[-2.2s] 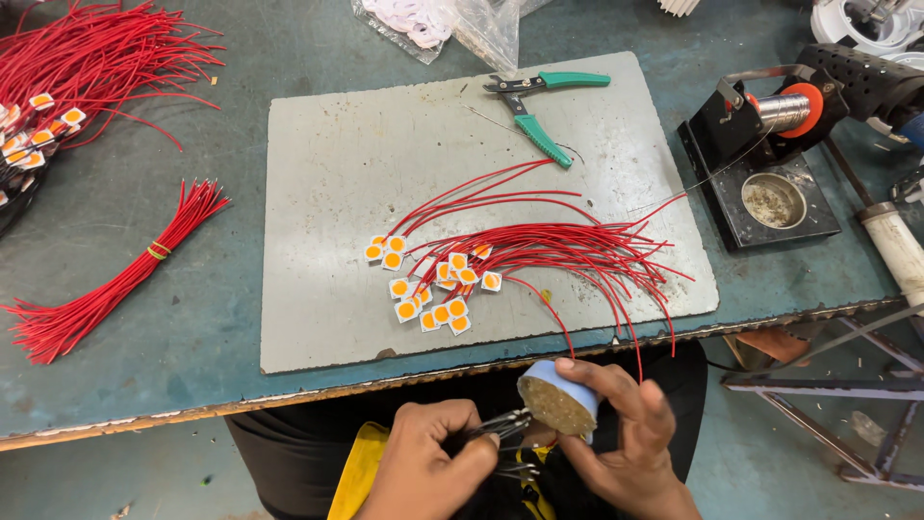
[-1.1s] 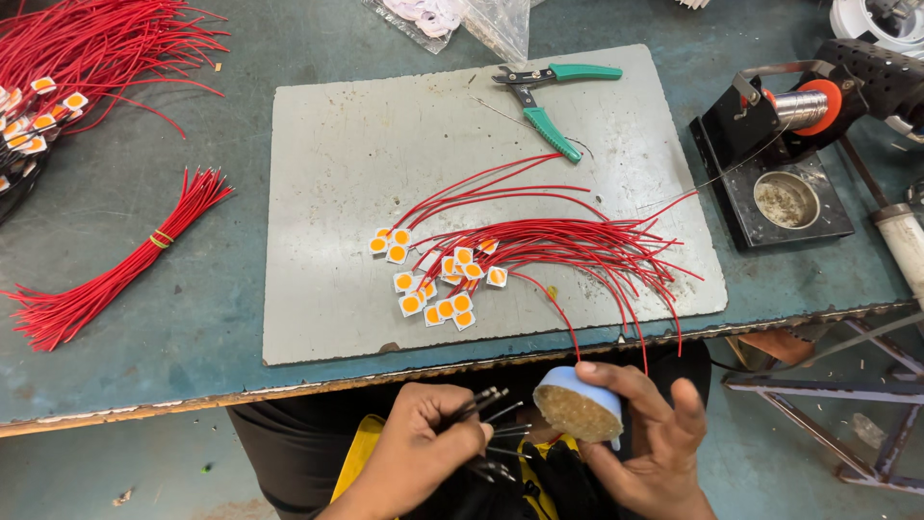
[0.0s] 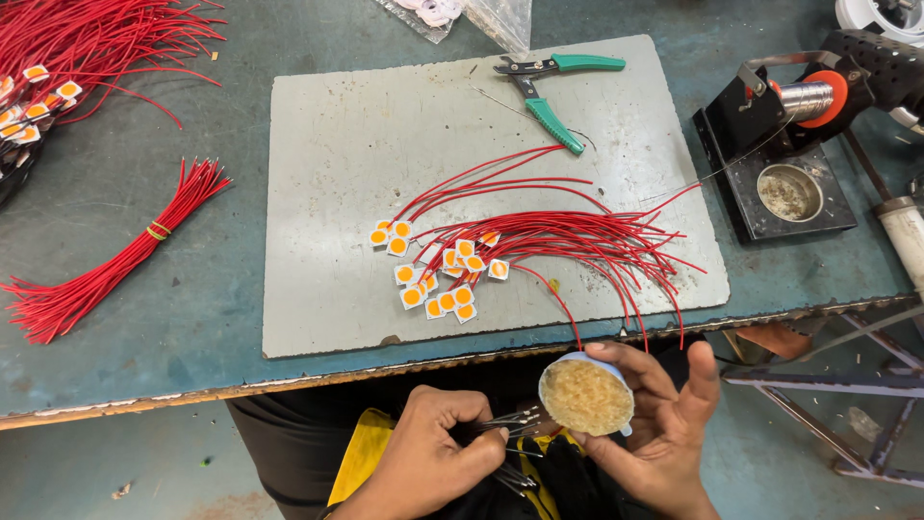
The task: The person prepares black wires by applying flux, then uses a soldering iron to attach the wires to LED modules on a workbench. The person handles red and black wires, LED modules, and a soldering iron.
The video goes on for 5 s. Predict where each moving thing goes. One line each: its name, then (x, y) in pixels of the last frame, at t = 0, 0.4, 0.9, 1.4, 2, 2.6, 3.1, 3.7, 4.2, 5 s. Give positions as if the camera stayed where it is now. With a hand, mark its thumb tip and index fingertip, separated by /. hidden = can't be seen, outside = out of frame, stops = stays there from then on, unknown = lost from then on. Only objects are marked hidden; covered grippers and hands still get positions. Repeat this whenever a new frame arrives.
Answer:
blue cup of flux: (586, 394) (579, 394) (570, 397) (562, 406) (559, 408) (571, 398) (596, 392) (568, 403) (587, 384) (578, 388)
bunch of black wires: (484, 433) (480, 425) (477, 415) (484, 416) (484, 418) (484, 422) (492, 423) (490, 417) (486, 408) (491, 417)
left hand: (498, 437)/(484, 444) (496, 430)/(475, 441) (494, 423)/(472, 435) (497, 426)/(479, 436) (498, 428)/(480, 438) (501, 428)/(479, 440) (512, 425)/(493, 442) (513, 419)/(490, 437) (517, 421)/(492, 431) (510, 427)/(489, 434)
right hand: (578, 434)/(694, 345) (571, 431)/(686, 351) (562, 432)/(671, 356) (557, 445)/(660, 367) (556, 445)/(658, 367) (566, 435)/(674, 360) (586, 429)/(707, 360) (564, 438)/(673, 368) (578, 419)/(693, 354) (570, 426)/(680, 361)

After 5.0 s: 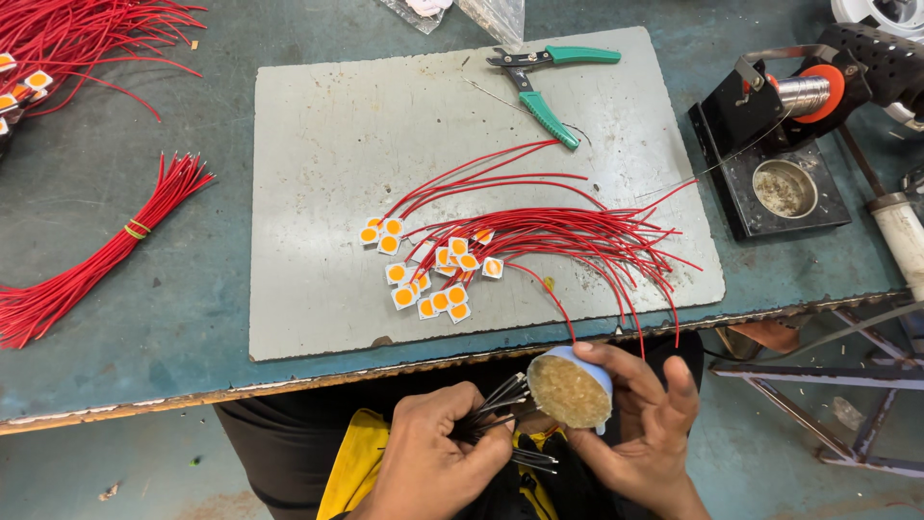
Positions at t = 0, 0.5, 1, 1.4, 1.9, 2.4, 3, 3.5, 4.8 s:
blue cup of flux: (570, 387) (586, 380) (580, 382) (567, 391) (567, 390) (559, 397) stops
bunch of black wires: (482, 417) (488, 399) (478, 405) (480, 404) (482, 409) (473, 408) (472, 409) (477, 408) (481, 409)
left hand: (502, 428)/(480, 435) (508, 412)/(488, 416) (497, 417)/(479, 428) (498, 423)/(481, 431) (495, 433)/(481, 440) (491, 430)/(471, 440) (491, 431)/(475, 439) stops
right hand: (562, 425)/(673, 360) (574, 414)/(694, 352) (571, 418)/(686, 353) (559, 423)/(670, 360) (558, 425)/(668, 360) (553, 431)/(658, 368) (554, 431)/(661, 369) (550, 431)/(651, 394) (554, 433)/(656, 390)

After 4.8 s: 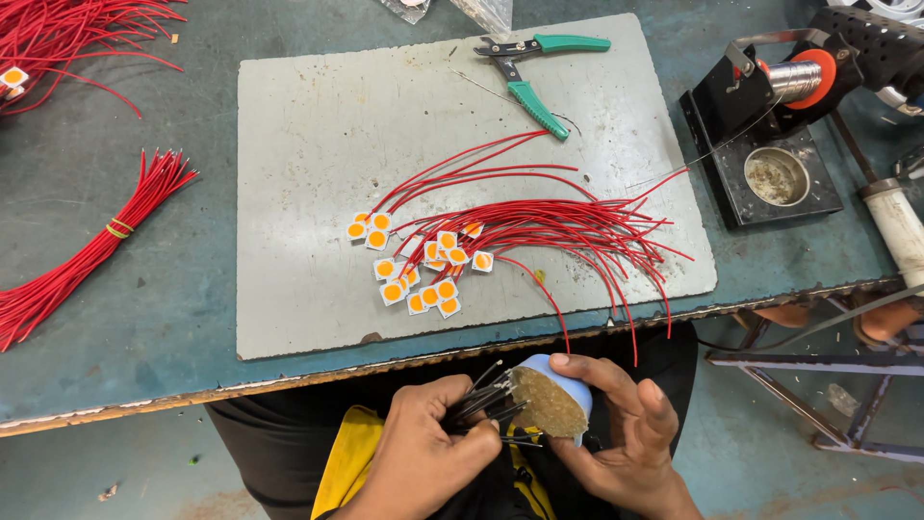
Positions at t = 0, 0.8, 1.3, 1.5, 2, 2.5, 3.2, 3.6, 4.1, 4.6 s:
blue cup of flux: (550, 397) (573, 383) (558, 391) (556, 393) (564, 386) (559, 394) (550, 393) (619, 311) (641, 127) (644, 115)
bunch of black wires: (474, 406) (471, 407) (476, 410) (475, 411) (473, 412) (472, 410) (465, 410) (359, 372) (227, 326) (241, 315)
left hand: (488, 427)/(473, 433) (496, 419)/(472, 436) (497, 418)/(469, 432) (497, 422)/(470, 429) (492, 424)/(467, 428) (493, 418)/(469, 428) (486, 420)/(464, 429) (278, 411)/(266, 395) (316, 286)/(303, 282) (325, 298)/(316, 269)
right hand: (547, 428)/(648, 385) (568, 417)/(679, 362) (554, 424)/(659, 369) (553, 425)/(653, 369) (559, 419)/(666, 364) (556, 426)/(659, 370) (548, 425)/(645, 364) (600, 342)/(734, 261) (655, 151)/(729, 55) outside

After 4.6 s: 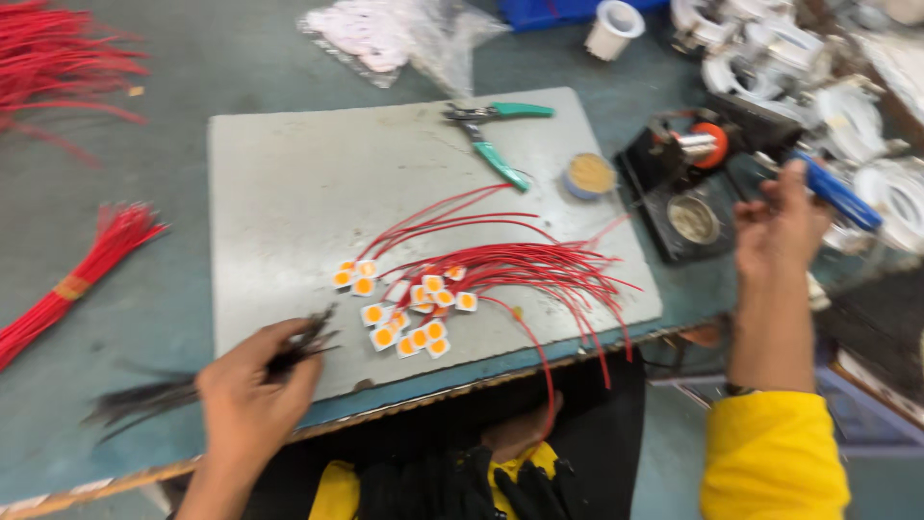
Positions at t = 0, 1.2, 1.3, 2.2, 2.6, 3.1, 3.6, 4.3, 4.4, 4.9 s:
bunch of black wires: (217, 378) (203, 274) (206, 271) (237, 281) (243, 281) (247, 284) (249, 284) (218, 282) (218, 282) (228, 286)
blue-handled soldering iron: (823, 183) (309, 214) (315, 215) (550, 263) (508, 246) (431, 243) (435, 235) (435, 247) (417, 244) (389, 239)
LED module with red wire: (344, 277) (329, 266) (335, 272) (353, 267) (353, 267) (351, 267) (353, 268) (323, 273) stops
left hand: (309, 352)/(298, 323) (298, 294)/(309, 253) (299, 299)/(311, 259) (316, 295)/(313, 287) (320, 296)/(315, 288) (321, 296)/(313, 290) (320, 299)/(310, 293) (288, 300)/(285, 294) (289, 299)/(283, 296) (297, 300)/(287, 296)
right hand: (800, 168)/(811, 172) (366, 262)/(339, 226) (371, 263)/(347, 227) (573, 261)/(553, 262) (546, 249)/(546, 241) (480, 248)/(482, 243) (483, 241)/(485, 240) (484, 247)/(487, 242) (468, 252)/(471, 247) (442, 253)/(446, 246)

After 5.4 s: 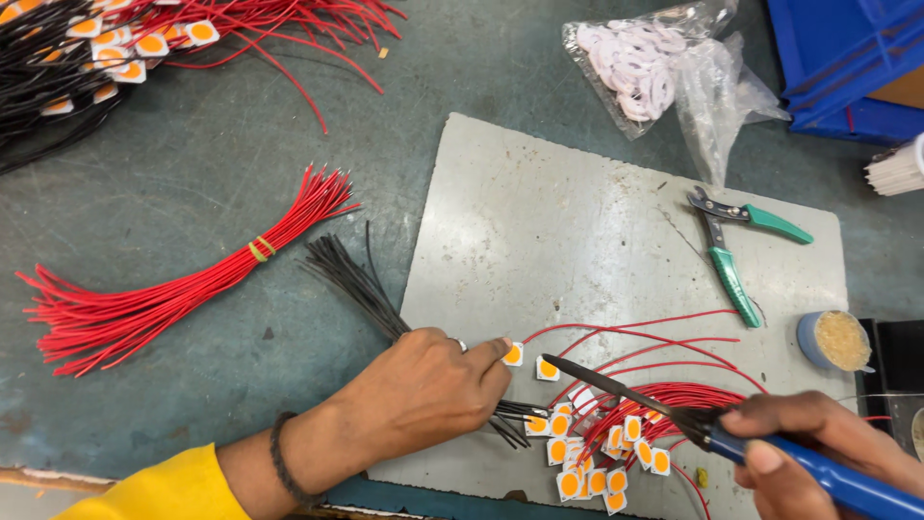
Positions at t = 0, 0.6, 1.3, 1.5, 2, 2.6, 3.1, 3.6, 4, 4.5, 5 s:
bunch of black wires: (404, 335) (357, 317) (347, 314) (345, 316) (351, 320) (423, 308) (408, 307) (406, 307) (400, 306) (412, 276) (425, 327)
blue-handled soldering iron: (744, 443) outside outside outside outside (845, 438) (692, 402) (705, 400) (718, 375) (688, 370) (778, 424)
LED module with red wire: (511, 354) (477, 352) (473, 358) (472, 359) (483, 363) (531, 347) (512, 341) (508, 340) (506, 335) (535, 297) (535, 297)
left hand: (477, 386)/(472, 373) (443, 372)/(439, 359) (434, 368)/(432, 361) (434, 372)/(432, 363) (438, 377)/(437, 368) (492, 370)/(496, 353) (480, 366)/(473, 357) (480, 362)/(474, 352) (473, 356)/(482, 339) (497, 335)/(512, 312) (494, 404)/(517, 368)
right hand: (761, 439)/(756, 428) outside outside outside outside (867, 435)/(829, 416) (691, 397)/(677, 382) (708, 393)/(694, 381) (727, 382)/(708, 352) (668, 398)/(670, 362) (773, 462)/(766, 421)

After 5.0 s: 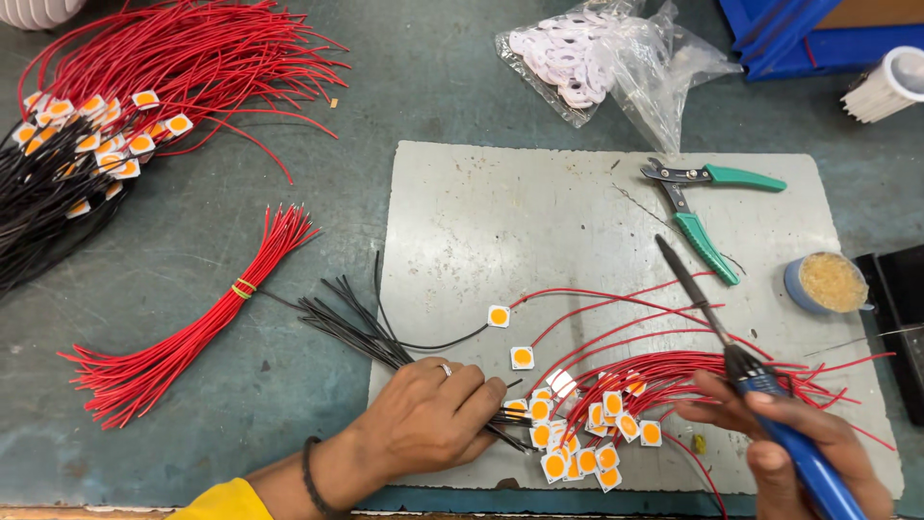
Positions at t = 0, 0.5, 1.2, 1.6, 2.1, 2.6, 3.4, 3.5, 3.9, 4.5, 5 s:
bunch of black wires: (404, 363) (395, 365) (399, 366) (399, 366) (401, 366) (402, 367) (373, 349) (356, 337) (337, 335) (357, 428) (363, 426)
blue-handled soldering iron: (765, 397) (793, 427) (677, 425) (663, 421) (676, 422) (667, 423) (677, 383) (644, 379) (540, 384) (532, 390) (646, 389)
LED module with red wire: (521, 357) (513, 361) (516, 362) (516, 363) (516, 361) (516, 361) (507, 341) (491, 323) stops
LED module with red wire: (515, 409) (515, 409) (515, 409) (515, 409) (515, 409) (515, 409) (515, 409) (515, 409) (483, 403) (472, 409) (474, 402)
left hand: (485, 423)/(496, 386) (477, 403)/(477, 388) (482, 400)/(481, 389) (482, 399)/(478, 390) (483, 400)/(483, 385) (484, 399)/(484, 385) (465, 389)/(478, 353) (447, 365)/(468, 329) (426, 358)/(434, 323) (441, 460)/(441, 437) (445, 447)/(439, 439)
right hand: (763, 439)/(756, 396) (793, 419)/(764, 415) (681, 426)/(671, 402) (666, 426)/(655, 405) (681, 429)/(666, 404) (674, 428)/(665, 405) (664, 416)/(655, 365) (626, 420)/(621, 377) (530, 431)/(523, 388) (522, 460)/(514, 391) (657, 438)/(653, 379)

